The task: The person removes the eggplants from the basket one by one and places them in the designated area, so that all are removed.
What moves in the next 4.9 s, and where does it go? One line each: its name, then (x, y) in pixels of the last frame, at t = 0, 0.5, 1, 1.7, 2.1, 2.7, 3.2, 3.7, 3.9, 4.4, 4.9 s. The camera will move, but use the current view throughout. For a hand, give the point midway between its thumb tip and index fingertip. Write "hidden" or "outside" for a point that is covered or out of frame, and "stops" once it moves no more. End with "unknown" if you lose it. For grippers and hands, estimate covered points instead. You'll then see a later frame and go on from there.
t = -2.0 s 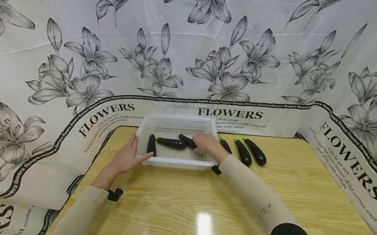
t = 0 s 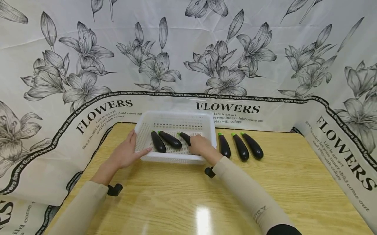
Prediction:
dark purple eggplant: (187, 139) (189, 132) (204, 127) (241, 129) (258, 134) (262, 138) (264, 141) (262, 144) stops
right hand: (197, 146) (197, 138) (211, 130) (248, 133) (265, 136) (271, 139) (273, 142) stops

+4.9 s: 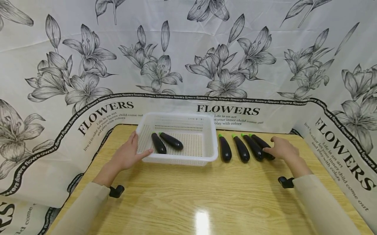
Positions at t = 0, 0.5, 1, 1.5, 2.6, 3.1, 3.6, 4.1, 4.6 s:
right hand: (273, 144) (269, 141) (254, 137) (235, 135) (196, 142) (185, 143) (177, 143) (179, 143) (186, 147)

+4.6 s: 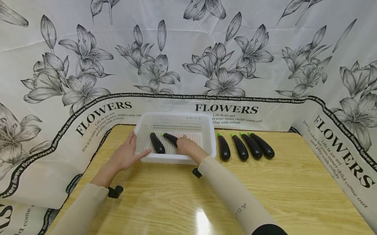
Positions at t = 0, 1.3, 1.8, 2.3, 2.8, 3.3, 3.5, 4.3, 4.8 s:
dark purple eggplant: (172, 139) (186, 125) (198, 124) (211, 124) (231, 125) (256, 127) (263, 129) (274, 142) (272, 142)
right hand: (185, 146) (197, 136) (209, 134) (221, 132) (241, 133) (265, 134) (272, 135) (287, 148) (285, 148)

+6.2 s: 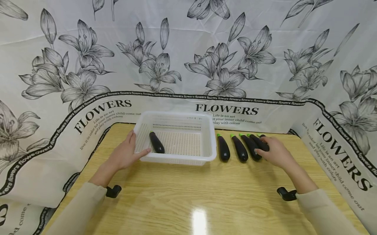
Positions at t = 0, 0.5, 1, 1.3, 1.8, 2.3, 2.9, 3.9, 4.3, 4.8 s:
dark purple eggplant: (157, 142) (157, 142) (157, 142) (157, 142) (157, 142) (156, 142) (157, 140) (162, 135) (169, 132) (183, 131)
right hand: (262, 144) (225, 141) (201, 142) (192, 143) (175, 141) (162, 143) (166, 147) (172, 142) (179, 139) (191, 135)

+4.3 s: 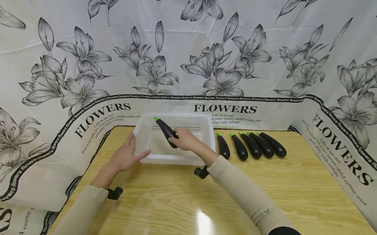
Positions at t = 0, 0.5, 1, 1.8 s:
dark purple eggplant: (167, 133) (181, 131) (203, 132) (242, 132)
right hand: (177, 140) (189, 135) (213, 135) (248, 135)

